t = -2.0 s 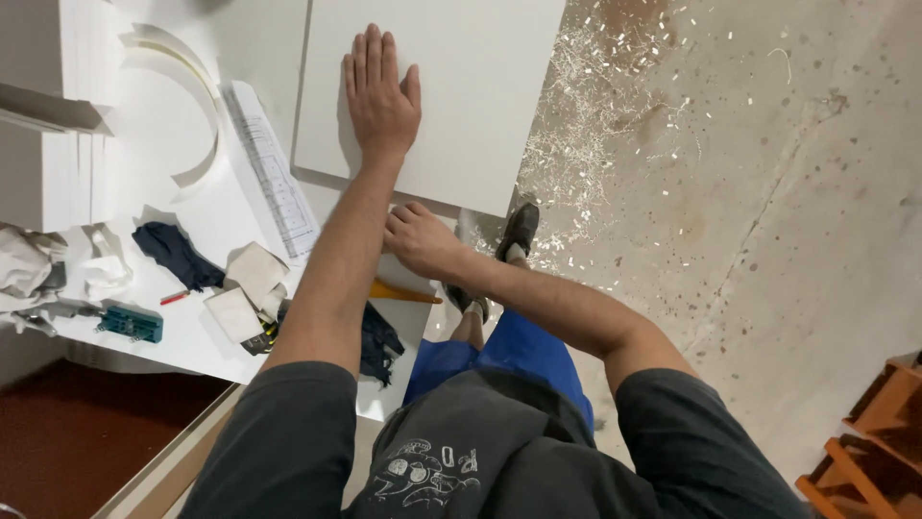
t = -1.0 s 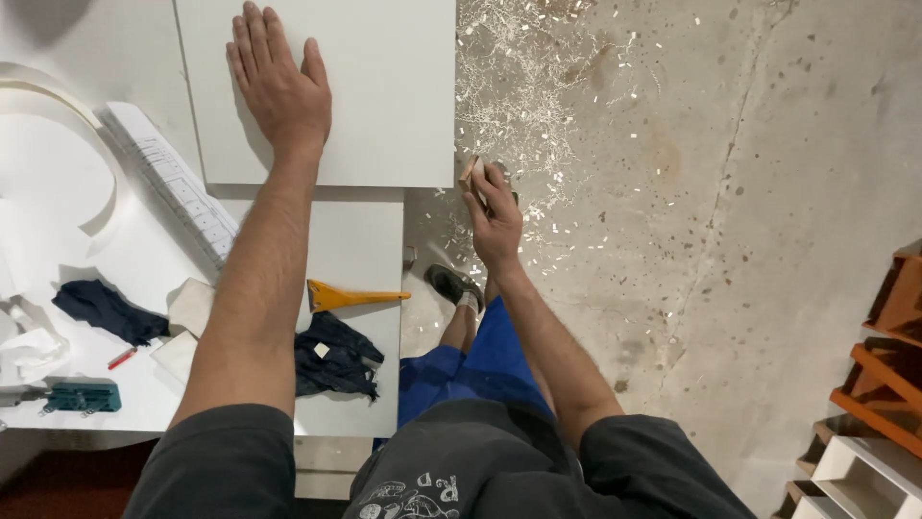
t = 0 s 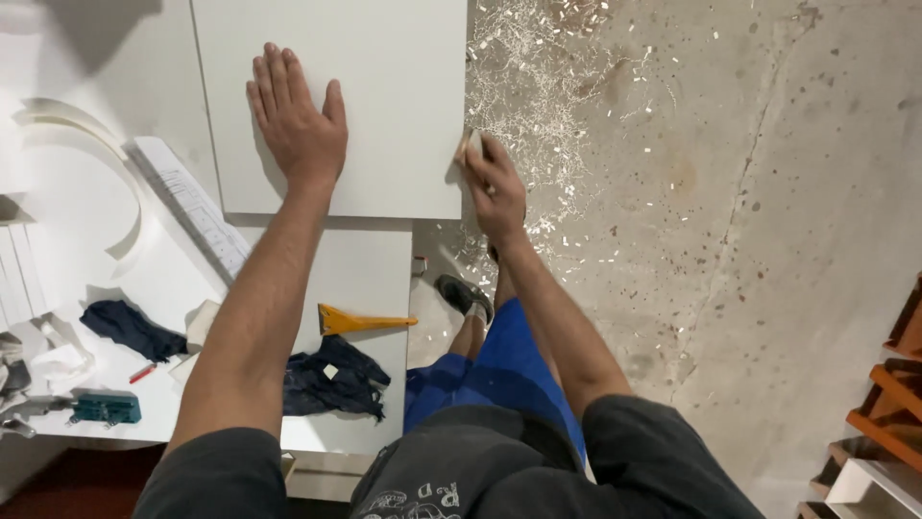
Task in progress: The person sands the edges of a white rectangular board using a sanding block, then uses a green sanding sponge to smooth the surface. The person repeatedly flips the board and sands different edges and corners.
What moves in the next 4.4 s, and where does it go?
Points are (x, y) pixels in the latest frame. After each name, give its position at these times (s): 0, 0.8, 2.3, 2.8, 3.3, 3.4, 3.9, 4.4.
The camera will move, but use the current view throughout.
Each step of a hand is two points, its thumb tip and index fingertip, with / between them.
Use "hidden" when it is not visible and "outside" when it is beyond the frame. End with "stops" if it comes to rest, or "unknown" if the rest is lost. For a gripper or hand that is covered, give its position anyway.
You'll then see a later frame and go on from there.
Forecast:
beige sanding block: (470, 150) outside (466, 161) (462, 180) outside outside outside (368, 262)
left hand: (333, 80)/(286, 50) (356, 92)/(321, 51) (351, 81)/(320, 44) (349, 78)/(319, 43) (356, 87)/(325, 51) stops
right hand: (464, 176)/(465, 155) (475, 11)/outside (460, 186)/(458, 162) (456, 193)/(447, 176) outside outside outside (369, 278)/(357, 271)

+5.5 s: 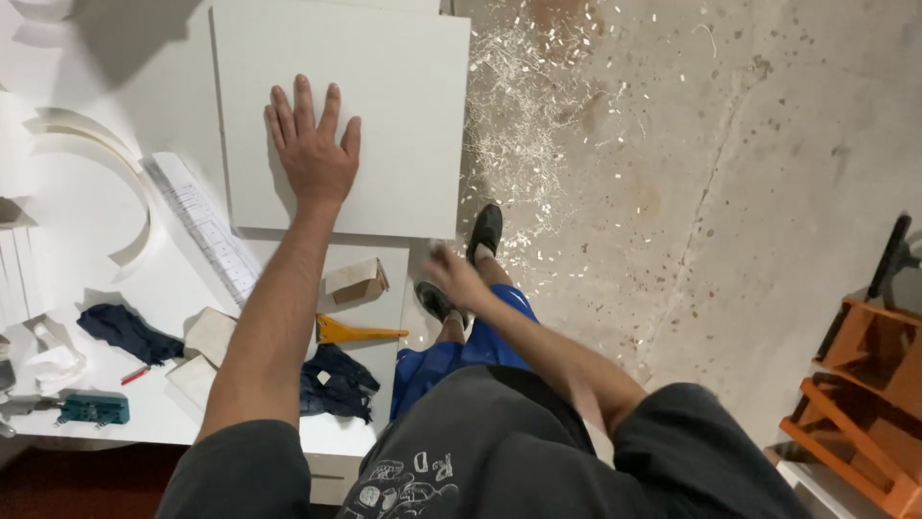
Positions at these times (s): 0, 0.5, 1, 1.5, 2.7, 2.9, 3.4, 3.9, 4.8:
white rectangular board: (343, 121) (343, 121) (347, 128) (346, 208) (368, 145) (362, 139) stops
dark green edge trimmer: hidden hidden outside outside outside outside outside (479, 269) (478, 214)
left hand: (356, 119)/(334, 89) (357, 118)/(334, 89) (274, 107)/(206, 101) (85, 94)/(107, 58) (297, 124)/(253, 113) (383, 112)/(338, 74) (394, 112)/(336, 69) (391, 107)/(336, 68) (408, 122)/(375, 70)
right hand: (429, 253)/(434, 237) (452, 205)/(451, 199) (417, 148)/(436, 146) (573, 206)/(559, 163) (463, 105)/(475, 118) outside/(457, 0) outside (483, 260)/(483, 241) (476, 197)/(485, 177)

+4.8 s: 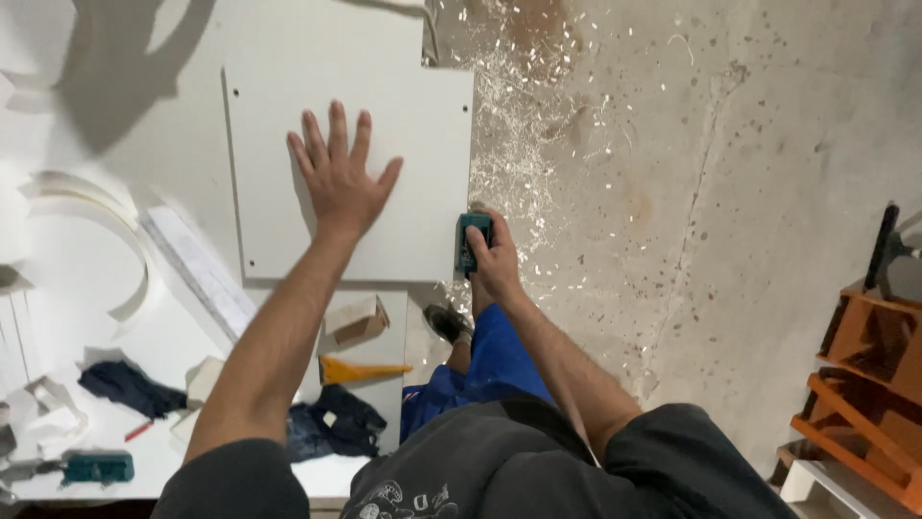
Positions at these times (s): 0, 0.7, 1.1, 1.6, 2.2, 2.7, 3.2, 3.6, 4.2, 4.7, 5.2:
beige sanding block: (356, 320) (356, 320) (356, 320) (356, 320) (350, 320) (440, 344) (482, 386) (476, 445) (469, 444) (463, 366) (478, 268)
dark green edge trimmer: (474, 242) outside outside outside outside outside outside outside outside hidden hidden
left hand: (399, 160)/(363, 112) (405, 163)/(374, 117) (403, 160)/(374, 120) (402, 159)/(377, 119) (284, 306)/(279, 289) (356, 404)/(364, 391) (485, 484)/(468, 454) (485, 477)/(462, 431) (479, 469)/(460, 432) (466, 387)/(461, 359) (414, 167)/(386, 129)
right hand: (471, 227)/(478, 207) outside unknown

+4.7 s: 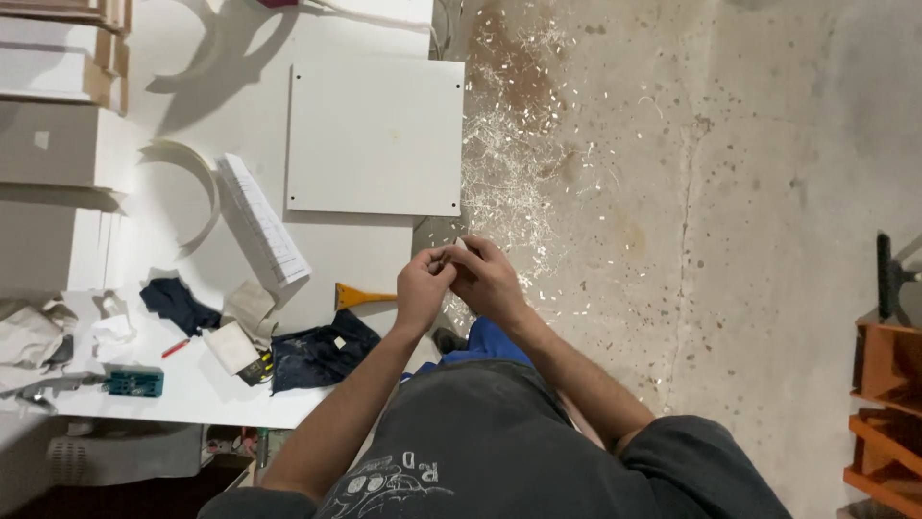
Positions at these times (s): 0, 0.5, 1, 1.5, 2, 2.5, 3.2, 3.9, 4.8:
beige sanding block: (454, 255) (472, 210) (467, 199) (467, 146) (466, 182) (471, 84) (472, 65) (454, 229) (386, 243)
yellow scraper: (364, 297) (364, 297) (364, 297) (364, 297) (364, 297) (364, 297) (364, 297) (364, 297) (439, 241)
left hand: (455, 266)/(452, 252) (420, 123)/(400, 100) (420, 119)/(401, 89) (423, 121)/(406, 88) (423, 119)/(408, 87) (428, 123)/(414, 89) (430, 127)/(416, 92) (426, 121)/(413, 90) (424, 123)/(412, 94)
right hand: (448, 272)/(444, 249) (469, 219)/(472, 201) (457, 209)/(461, 193) (456, 168)/(461, 153) (459, 185)/(459, 168) (462, 101)/(465, 93) (458, 79)/(462, 63) (438, 240)/(443, 233) (436, 252)/(430, 256)

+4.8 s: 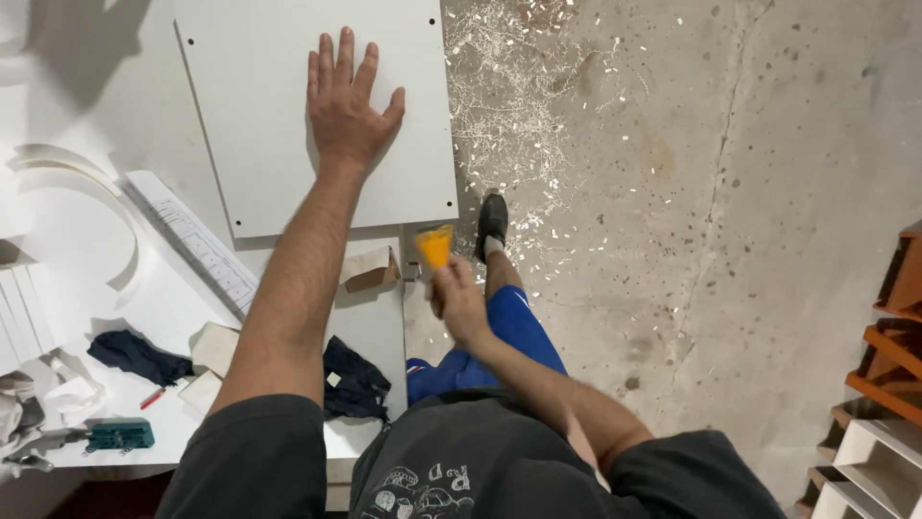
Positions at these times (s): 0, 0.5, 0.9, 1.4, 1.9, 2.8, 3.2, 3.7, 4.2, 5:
beige sanding block: (369, 270) (369, 270) (369, 270) (369, 270) (369, 270) (369, 270) (366, 265) (387, 392) (491, 389) (480, 195)
yellow scraper: (436, 259) (446, 259) (450, 182) (447, 70) (501, 25) (389, 334) (370, 338) stops
left hand: (396, 91)/(373, 46) (397, 92)/(374, 48) (401, 92)/(375, 47) (401, 91)/(375, 47) (401, 86)/(377, 43) (332, 373)/(331, 374) (346, 441)/(354, 437) (355, 400)/(363, 393) (486, 411)/(481, 369) (395, 99)/(362, 62)
right hand: (434, 273)/(427, 276) (446, 251)/(442, 258) (450, 177)/(446, 183) (448, 64)/(443, 69) (503, 31)/(497, 33) (390, 335)/(384, 323) (376, 281)/(356, 249) (390, 365)/(384, 335) (480, 371)/(473, 343) (468, 210)/(474, 191)

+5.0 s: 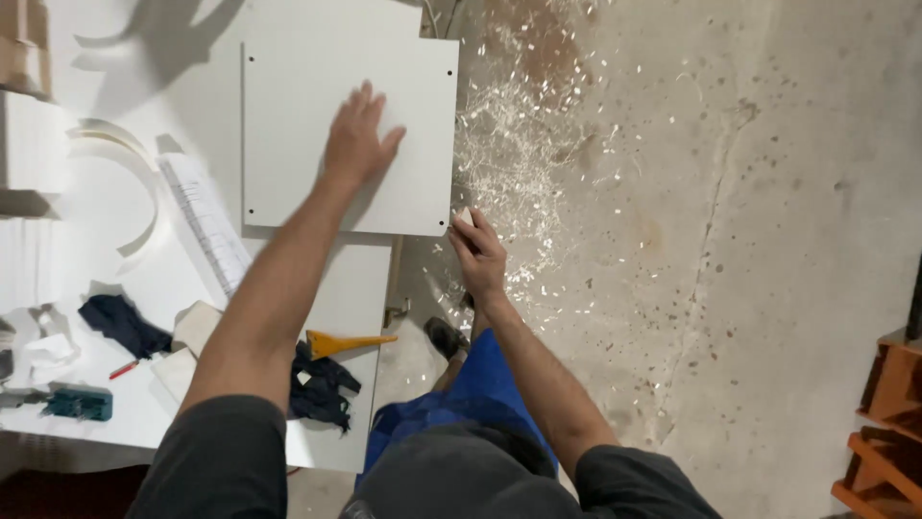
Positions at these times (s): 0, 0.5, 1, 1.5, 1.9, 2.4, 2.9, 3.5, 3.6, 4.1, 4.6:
beige sanding block: (462, 221) (463, 138) (469, 82) (459, 124) (465, 99) (465, 38) (458, 204) (460, 33) (460, 119) (464, 64) (458, 20)
left hand: (402, 130)/(381, 97) (415, 109)/(386, 62) stops
right hand: (451, 235)/(459, 218) (452, 161)/(456, 146) (457, 111)/(466, 94) (451, 125)/(457, 110) (453, 101)/(457, 83) (456, 59)/(460, 42) (449, 214)/(447, 198) (454, 67)/(452, 55) (456, 129)/(453, 116) (451, 85)/(450, 70) (454, 43)/(448, 60)

